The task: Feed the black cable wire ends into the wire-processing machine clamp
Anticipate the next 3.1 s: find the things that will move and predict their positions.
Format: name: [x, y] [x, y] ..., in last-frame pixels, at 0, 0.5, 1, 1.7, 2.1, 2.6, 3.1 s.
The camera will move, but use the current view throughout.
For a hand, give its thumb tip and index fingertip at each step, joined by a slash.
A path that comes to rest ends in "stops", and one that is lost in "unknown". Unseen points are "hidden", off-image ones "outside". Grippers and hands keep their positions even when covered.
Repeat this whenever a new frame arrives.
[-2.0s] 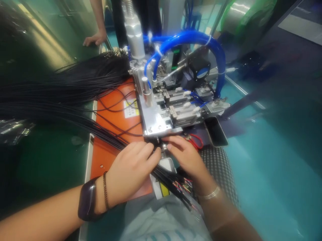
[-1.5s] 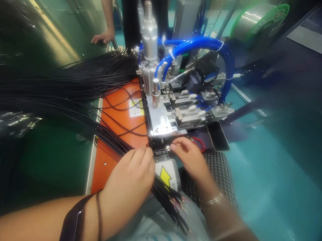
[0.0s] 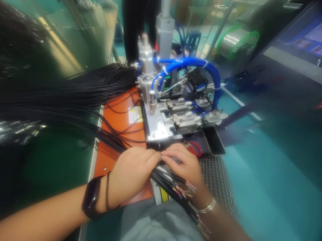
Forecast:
left hand: [155, 162]/[160, 157] [155, 159]/[155, 156] [153, 160]/[152, 163] [154, 161]/[164, 154] stops
right hand: [163, 156]/[162, 156] [164, 160]/[161, 161] [167, 156]/[164, 158] [169, 153]/[168, 157] [170, 153]/[169, 156] [169, 151]/[168, 150] [169, 149]/[168, 153]

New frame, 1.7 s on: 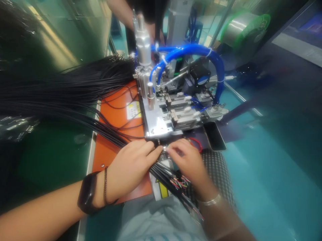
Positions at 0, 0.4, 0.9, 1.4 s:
right hand: [168, 149]/[168, 153] [169, 149]/[168, 152] [169, 147]/[167, 146] [168, 145]/[168, 149]

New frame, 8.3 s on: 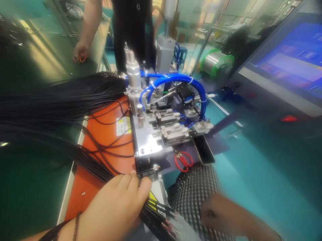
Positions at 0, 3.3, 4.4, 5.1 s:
bundle of black cables with stripped ends: [96, 167] [78, 168] [91, 160] [93, 161]
left hand: [130, 197]/[140, 190] [134, 193]/[147, 175] [140, 181]/[146, 180] [141, 180]/[138, 186]
right hand: [196, 211]/[197, 214] [156, 180]/[153, 177] [157, 173]/[157, 176] [155, 175]/[151, 179]

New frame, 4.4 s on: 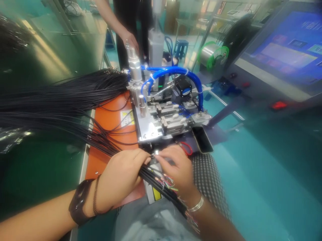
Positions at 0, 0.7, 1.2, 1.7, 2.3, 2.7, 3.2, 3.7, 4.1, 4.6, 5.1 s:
bundle of black cables with stripped ends: [102, 144] [103, 144] [104, 144] [109, 141] [110, 142] [112, 145] [113, 145] [111, 146] [106, 150] [105, 141] [107, 143]
left hand: [144, 163]/[149, 162] [144, 161]/[142, 166] [146, 161]/[144, 164] [140, 160]/[156, 154] [144, 163]/[157, 153] [143, 167]/[158, 152] [143, 165]/[158, 153] [142, 166]/[150, 158] [135, 177]/[145, 158] [137, 162]/[144, 155] [146, 162]/[152, 156]
right hand: [158, 156]/[158, 157] [156, 156]/[153, 160] [155, 155]/[153, 155] [159, 154]/[160, 158] [161, 154]/[162, 155] [161, 150]/[160, 153] [160, 150]/[161, 154] [161, 150]/[161, 153] [163, 155]/[161, 151] [155, 166]/[146, 165] [159, 158]/[158, 156]

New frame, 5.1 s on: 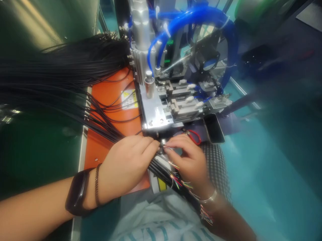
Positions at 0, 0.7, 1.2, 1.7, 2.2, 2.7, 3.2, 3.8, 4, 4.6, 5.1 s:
bundle of black cables with stripped ends: [103, 129] [99, 127] [100, 126] [104, 126] [106, 127] [106, 126] [106, 126] [106, 128] [106, 128] [106, 130] [102, 135]
left hand: [150, 152]/[158, 145] [148, 150]/[147, 156] [150, 153]/[148, 155] [147, 153]/[162, 141] [154, 169]/[164, 144] [150, 152]/[164, 143] [152, 153]/[163, 143] [147, 156]/[164, 142] [146, 156]/[164, 142] [152, 151]/[158, 147] [138, 165]/[149, 147]
right hand: [167, 148]/[166, 147] [165, 145]/[161, 150] [162, 144]/[161, 144] [168, 143]/[166, 144] [167, 142]/[164, 144] [168, 142]/[167, 145] [168, 139]/[166, 138] [168, 139]/[168, 141] [167, 138]/[168, 143] [167, 137]/[167, 140] [169, 157]/[163, 152]

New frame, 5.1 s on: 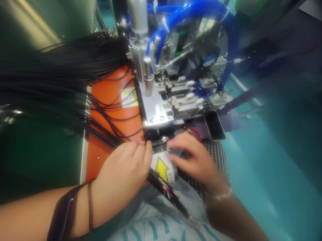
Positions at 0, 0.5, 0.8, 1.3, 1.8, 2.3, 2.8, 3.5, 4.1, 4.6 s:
bundle of black cables with stripped ends: [103, 134] [100, 128] [101, 130] [101, 128] [102, 127] [106, 126] [107, 126] [105, 128] [101, 129] [98, 131]
left hand: [139, 163]/[150, 145] [142, 149]/[151, 139] [151, 157]/[158, 145] [153, 150]/[151, 148] [152, 151]/[154, 148] [151, 149]/[164, 141] [152, 149]/[163, 142] [152, 149]/[164, 142] [146, 156]/[150, 154] [141, 155]/[146, 155]
right hand: [169, 154]/[164, 149] [166, 155]/[158, 154] [165, 151]/[160, 150] [164, 150]/[160, 148] [164, 144]/[162, 148] [169, 140]/[168, 142] [169, 140]/[170, 143] [168, 138]/[165, 134] [165, 136]/[169, 144] [173, 140]/[166, 133]

